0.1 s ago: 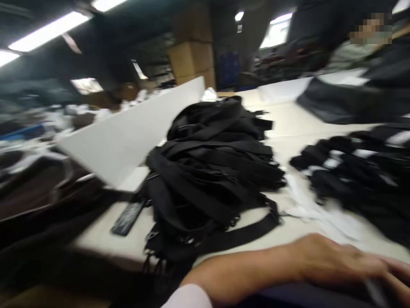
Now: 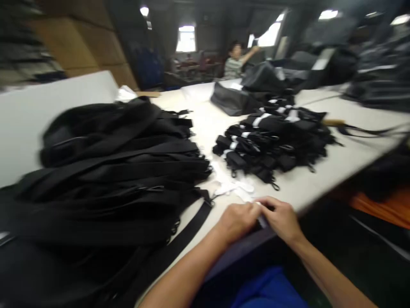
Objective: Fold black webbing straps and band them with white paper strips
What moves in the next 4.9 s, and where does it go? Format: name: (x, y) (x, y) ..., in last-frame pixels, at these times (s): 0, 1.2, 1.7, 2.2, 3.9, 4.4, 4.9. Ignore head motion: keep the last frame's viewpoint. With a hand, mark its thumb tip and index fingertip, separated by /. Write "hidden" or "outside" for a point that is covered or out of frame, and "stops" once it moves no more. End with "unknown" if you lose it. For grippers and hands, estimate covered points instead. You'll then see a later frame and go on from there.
black webbing strap: (264, 226) (260, 234) (258, 225) (256, 223) hidden hidden (321, 219)
white paper strip: (260, 216) (265, 218) (254, 215) (257, 216) hidden hidden (319, 228)

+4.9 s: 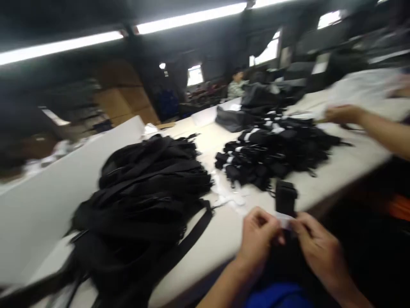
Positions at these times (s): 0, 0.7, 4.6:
black webbing strap: (286, 214) (289, 205) hidden
white paper strip: (284, 222) (288, 204) hidden
left hand: (287, 220)/(280, 231) (284, 202)/(276, 210) (179, 180)/(188, 166)
right hand: (295, 222)/(293, 229) (293, 202)/(281, 202) unknown

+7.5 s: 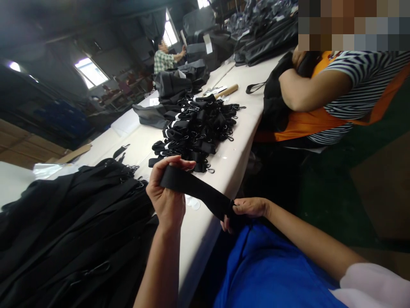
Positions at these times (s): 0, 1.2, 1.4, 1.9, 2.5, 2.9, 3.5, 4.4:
black webbing strap: (204, 193) (196, 211) hidden hidden hidden (214, 198) (224, 214) (206, 195)
left hand: (176, 162)/(179, 158) (142, 177)/(135, 174) unknown
right hand: (233, 210)/(228, 230) (238, 228)/(218, 203) unknown

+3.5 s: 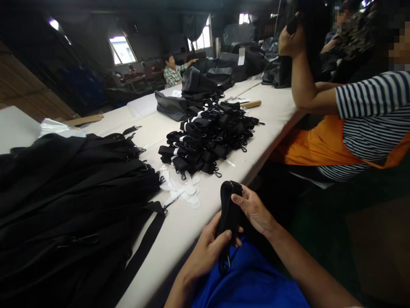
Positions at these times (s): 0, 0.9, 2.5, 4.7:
black webbing strap: (229, 221) (212, 197) (182, 195) (192, 206)
white paper strip: hidden hidden (196, 190) (189, 198)
left hand: (233, 229)/(235, 214) (204, 204)/(208, 202) (183, 195)/(189, 202) unknown
right hand: (232, 195)/(227, 191) (217, 189)/(216, 180) (187, 188)/(190, 192) (188, 197)/(190, 199)

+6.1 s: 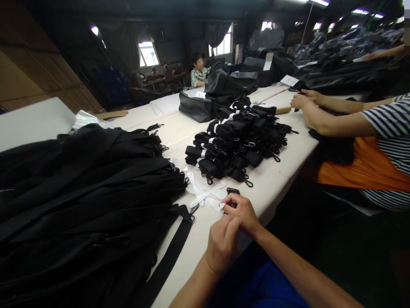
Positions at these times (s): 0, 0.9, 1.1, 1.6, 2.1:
black webbing strap: (231, 208) (228, 225) (226, 223) (224, 218) (233, 207)
left hand: (226, 220)/(234, 217) (224, 207)/(223, 214) (221, 206)/(221, 213) (223, 211)/(224, 219) (225, 197)/(220, 204)
right hand: (222, 203)/(222, 205) (227, 208)/(234, 220) (223, 205)/(228, 220) (225, 204)/(232, 220) (239, 198)/(242, 212)

